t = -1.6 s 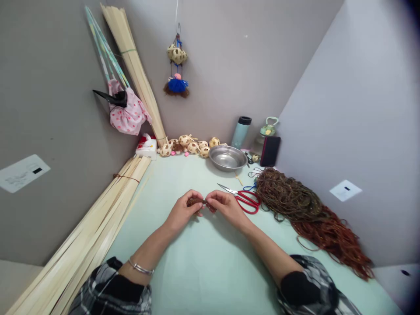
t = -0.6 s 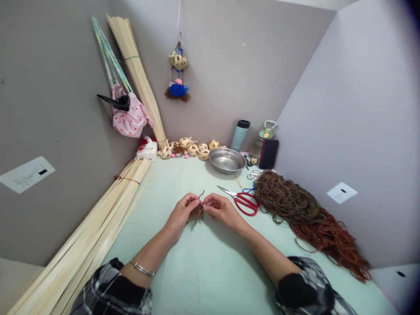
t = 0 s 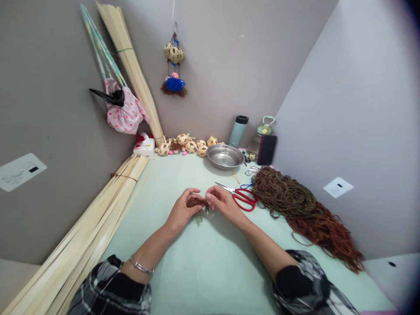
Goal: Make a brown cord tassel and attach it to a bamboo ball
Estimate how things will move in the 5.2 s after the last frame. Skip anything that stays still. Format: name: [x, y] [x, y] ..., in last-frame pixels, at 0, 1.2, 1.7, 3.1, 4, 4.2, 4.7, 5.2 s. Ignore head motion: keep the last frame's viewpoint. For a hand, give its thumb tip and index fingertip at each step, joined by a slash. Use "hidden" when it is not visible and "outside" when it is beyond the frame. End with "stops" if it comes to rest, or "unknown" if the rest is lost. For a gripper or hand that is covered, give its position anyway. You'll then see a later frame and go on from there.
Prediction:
brown cord tassel: [198, 203] [198, 194] [196, 208] [201, 207] [200, 212] [201, 213] [201, 213] [197, 210]
left hand: [203, 207]/[200, 193] [185, 186]/[184, 182] [195, 192]/[192, 187] [202, 199]/[200, 201] [204, 201]/[200, 204] [204, 203]/[200, 204] [204, 204]/[200, 205] [201, 200]/[198, 202]
right hand: [205, 195]/[207, 197] [209, 199]/[208, 203] [202, 202]/[203, 203] [205, 194]/[206, 198] [202, 201]/[204, 204] [202, 203]/[204, 203] stops

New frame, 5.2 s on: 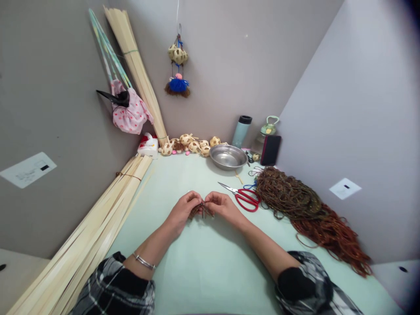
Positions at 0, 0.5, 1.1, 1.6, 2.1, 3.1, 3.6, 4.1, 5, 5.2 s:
right hand: [205, 206]/[207, 205] [204, 201]/[207, 204] [211, 195]/[211, 197] [206, 199]/[206, 198] [204, 201]/[206, 202] [208, 197]/[209, 197] [206, 200]/[207, 200] [207, 204]/[208, 207] [217, 200]/[215, 200] [212, 192]/[211, 197]

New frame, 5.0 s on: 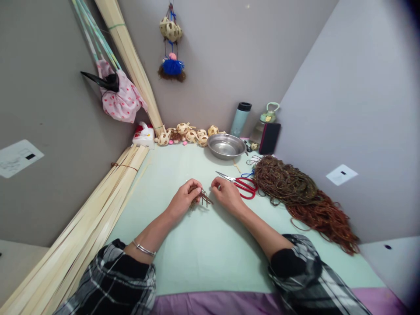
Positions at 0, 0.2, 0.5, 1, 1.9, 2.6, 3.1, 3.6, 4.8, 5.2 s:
right hand: [215, 188]/[212, 189] [209, 180]/[209, 186] [203, 190]/[205, 194] [211, 177]/[209, 183] [204, 187]/[206, 190] [205, 192]/[206, 192] [205, 194]/[205, 194] [205, 194]/[206, 194] [205, 192]/[205, 195] [207, 184]/[207, 188]

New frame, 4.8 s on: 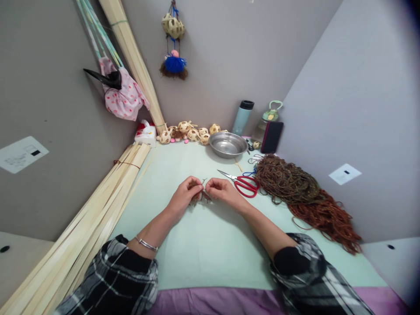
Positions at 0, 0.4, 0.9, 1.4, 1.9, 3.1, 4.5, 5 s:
right hand: [207, 190]/[207, 192] [208, 181]/[208, 186] [203, 193]/[206, 193] [207, 185]/[209, 186] [210, 182]/[209, 182] [201, 191]/[203, 194] [205, 190]/[206, 190] [206, 193]/[205, 191]

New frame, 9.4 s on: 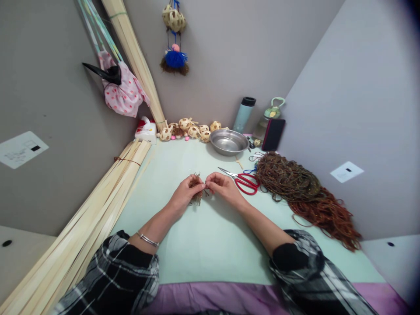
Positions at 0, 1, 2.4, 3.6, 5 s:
right hand: [207, 183]/[208, 184] [206, 179]/[210, 193] [205, 186]/[206, 187] [205, 189]/[206, 189] [205, 183]/[206, 184]

